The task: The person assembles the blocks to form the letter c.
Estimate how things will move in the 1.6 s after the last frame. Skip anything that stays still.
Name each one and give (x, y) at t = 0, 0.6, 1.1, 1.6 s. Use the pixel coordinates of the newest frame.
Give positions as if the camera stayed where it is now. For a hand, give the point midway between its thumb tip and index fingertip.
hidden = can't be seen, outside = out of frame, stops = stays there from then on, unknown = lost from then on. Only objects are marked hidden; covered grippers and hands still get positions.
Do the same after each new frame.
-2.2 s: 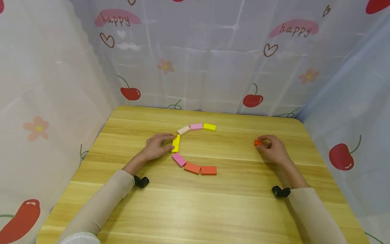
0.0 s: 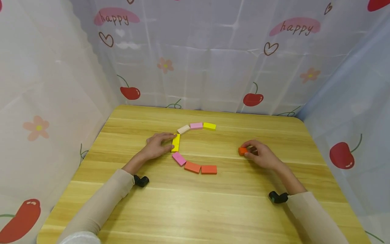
orange rectangular block: (243, 151) (233, 160) (227, 165) (223, 167)
right hand: (245, 151) (236, 159) (229, 165) (225, 167)

